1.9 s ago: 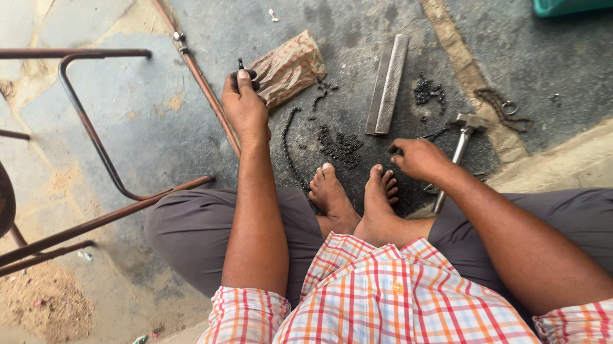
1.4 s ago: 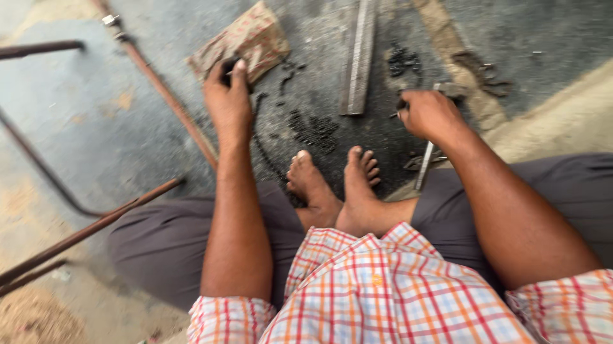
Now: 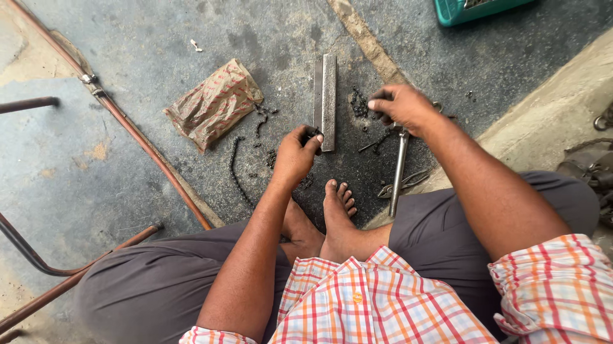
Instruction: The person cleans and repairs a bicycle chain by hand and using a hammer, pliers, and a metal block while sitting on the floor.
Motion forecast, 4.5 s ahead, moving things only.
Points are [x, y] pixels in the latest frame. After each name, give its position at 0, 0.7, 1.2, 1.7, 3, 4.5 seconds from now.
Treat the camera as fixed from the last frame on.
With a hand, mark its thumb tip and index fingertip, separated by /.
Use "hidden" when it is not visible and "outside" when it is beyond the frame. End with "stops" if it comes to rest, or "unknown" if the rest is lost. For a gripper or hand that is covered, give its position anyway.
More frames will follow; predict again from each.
bicycle chain length: [317, 135] [340, 134] [346, 133] [347, 135] [341, 152] [329, 131]
short chain piece: [370, 105] [364, 131] [357, 130] [353, 133] [347, 151] hidden
left hand: [319, 136]/[318, 136] [340, 138]/[341, 131] [346, 139]/[345, 130] [344, 138]/[345, 136] [342, 154]/[339, 152] [333, 137]/[324, 138]
right hand: [374, 106]/[374, 103] [371, 134]/[362, 127] [366, 127]/[355, 126] [358, 132]/[351, 129] [350, 151]/[345, 149] [376, 151]/[377, 148]

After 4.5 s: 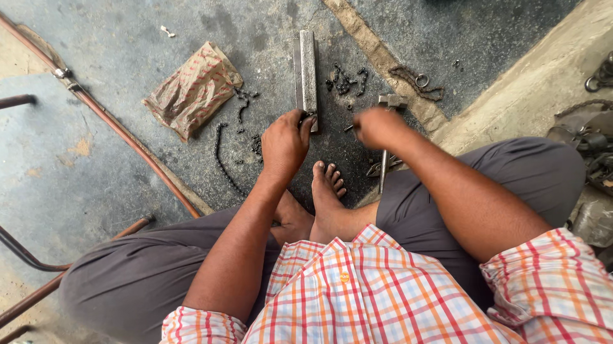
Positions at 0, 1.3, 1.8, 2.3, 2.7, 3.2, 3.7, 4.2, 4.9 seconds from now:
bicycle chain length: [306, 117] [323, 125] [316, 116] [316, 117] [315, 116] [320, 122] [321, 127] [320, 123] [322, 119]
slip-joint pliers: [382, 166] [390, 76] [343, 128] [338, 125] [332, 126] [336, 133] [336, 135] [340, 133] [341, 125]
left hand: [310, 122]/[301, 124] [327, 133]/[326, 126] [320, 122]/[318, 117] [323, 126]/[318, 121] [324, 129]/[316, 114] [328, 137]/[321, 118] [327, 136]/[324, 120] [320, 127]/[317, 124] [323, 129]/[322, 119]
right hand: [358, 134]/[360, 131] [379, 102]/[377, 94] [363, 139]/[349, 116] [363, 138]/[347, 108] [359, 139]/[343, 109] [351, 144]/[359, 134] [343, 146]/[354, 142] [342, 154]/[338, 151] [345, 145]/[346, 131]

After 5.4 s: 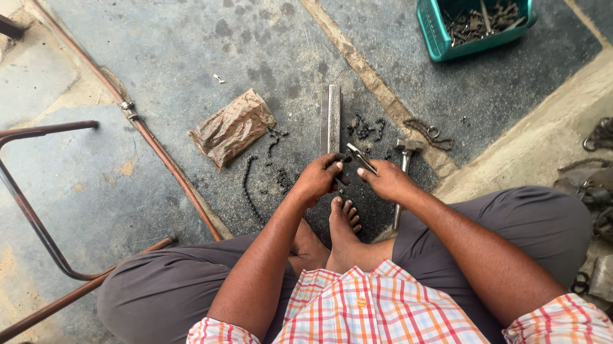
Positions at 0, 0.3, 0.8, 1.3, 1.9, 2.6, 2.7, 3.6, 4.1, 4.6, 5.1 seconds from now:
bicycle chain length: [344, 161] [343, 159] [341, 162] [333, 163] [331, 156] [330, 153] [332, 153] [315, 150] [327, 153] [327, 153] [331, 158]
steel hammer: [405, 164] [405, 164] [405, 164] [405, 164] [405, 164] [401, 151] [386, 150] [345, 154] [346, 145] [348, 141] [341, 136]
slip-joint pliers: [362, 159] [361, 157] [357, 156] [352, 155] [363, 132] [417, 121] stops
left hand: [341, 165]/[345, 159] [340, 164]/[346, 161] [341, 163]/[341, 160] [334, 163]/[334, 161] [326, 162]/[323, 162] [325, 160]/[321, 155] [327, 160]/[323, 154] [309, 155]/[308, 152] [326, 158]/[327, 151] [321, 155]/[320, 155] [329, 163]/[323, 163]
right hand: [359, 171]/[367, 179] [358, 168]/[369, 173] [361, 166]/[370, 163] [355, 165]/[365, 165] [367, 147]/[374, 142] [403, 150]/[413, 146] [389, 147]/[394, 148] [348, 153]/[359, 154] [337, 148]/[344, 150] [339, 144]/[346, 147] [337, 141]/[346, 139]

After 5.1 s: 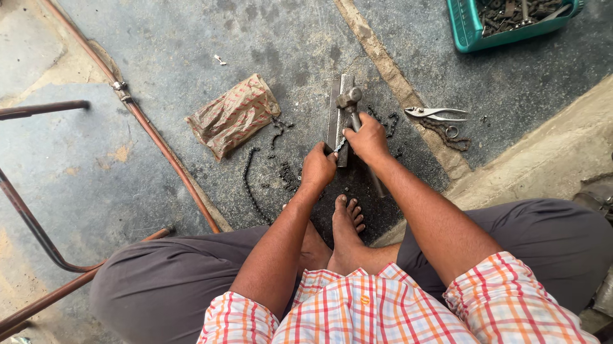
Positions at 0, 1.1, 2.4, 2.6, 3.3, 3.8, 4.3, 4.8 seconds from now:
steel hammer: [358, 126] [357, 165] [383, 207] [383, 207] [383, 207] [390, 209] [367, 161] [368, 153]
right hand: [345, 131]/[355, 128] [358, 162]/[366, 147] [360, 168]/[361, 160] [349, 149]/[349, 141] [344, 151]/[342, 138] [368, 200]/[384, 206] [358, 161]/[368, 148] [363, 160]/[370, 151]

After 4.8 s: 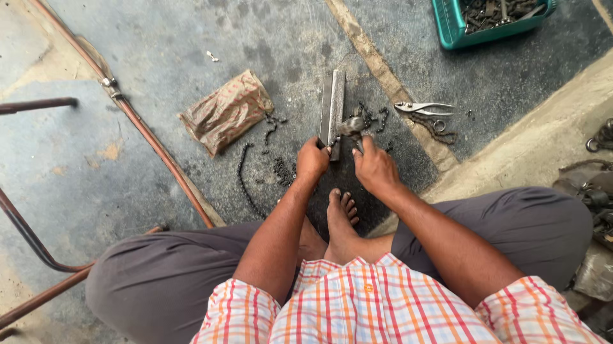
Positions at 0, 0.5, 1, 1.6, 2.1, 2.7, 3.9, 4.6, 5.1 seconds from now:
bicycle chain length: [334, 142] [333, 147] [330, 142] [332, 141] [338, 142] [349, 149] [318, 126] [320, 126] [325, 125]
steel hammer: [362, 148] [366, 146] [373, 169] [364, 158] [373, 204] stops
short chain piece: hidden hidden hidden hidden [365, 118] [365, 118] [365, 118] [376, 118] [384, 97]
left hand: [330, 152]/[323, 149] [329, 152]/[323, 151] [328, 150]/[321, 149] [327, 148]/[321, 148] [331, 146]/[340, 139] [343, 152]/[346, 151] [321, 128]/[323, 123] [325, 128]/[322, 126] [328, 128]/[325, 125]
right hand: [357, 156]/[364, 148] [359, 148]/[366, 139] [364, 163]/[371, 164] [358, 164]/[365, 160] [371, 164]/[377, 152] [362, 151]/[362, 145] [400, 153]/[397, 149] [377, 129]/[378, 113] [393, 103]/[396, 97]

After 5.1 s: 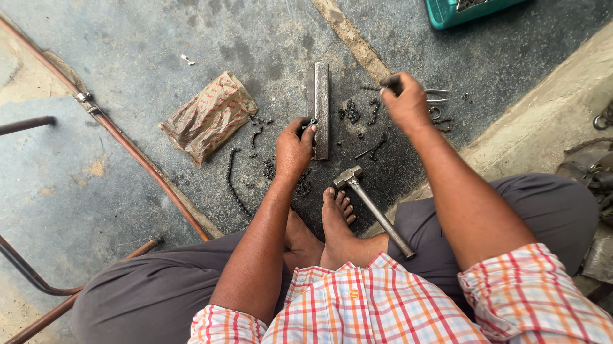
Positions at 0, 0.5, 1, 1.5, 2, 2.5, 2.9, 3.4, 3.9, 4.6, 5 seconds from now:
bicycle chain length: [311, 123] [327, 122] [359, 124] [352, 125] [355, 133] [354, 137] [355, 141] [356, 140] [356, 142] [354, 133] [334, 126]
slip-joint pliers: [433, 96] [433, 96] [433, 96] [433, 96] [433, 96] [433, 96] [433, 96] [433, 96] [433, 96] [433, 96] [407, 91]
short chain piece: [372, 89] [401, 110] [374, 125] [375, 126] [364, 135] [363, 139] [363, 144] [363, 141] [361, 141] [360, 133] hidden
left hand: [314, 127]/[312, 123] [333, 126]/[331, 124] [366, 128]/[364, 123] [349, 127]/[345, 125] [354, 137]/[351, 131] [352, 142]/[348, 139] [355, 148]/[350, 148] [356, 144]/[352, 144] [358, 147]/[350, 143] [355, 142]/[350, 140] [335, 132]/[331, 129]
right hand: [384, 92]/[386, 85] [412, 100]/[416, 89] [376, 125]/[375, 115] [374, 126]/[372, 114] [367, 131]/[361, 132] [364, 138]/[363, 132] [362, 143]/[361, 136] [364, 139]/[363, 138] [363, 135]/[362, 135] [363, 131]/[360, 128] [417, 97]/[413, 88]

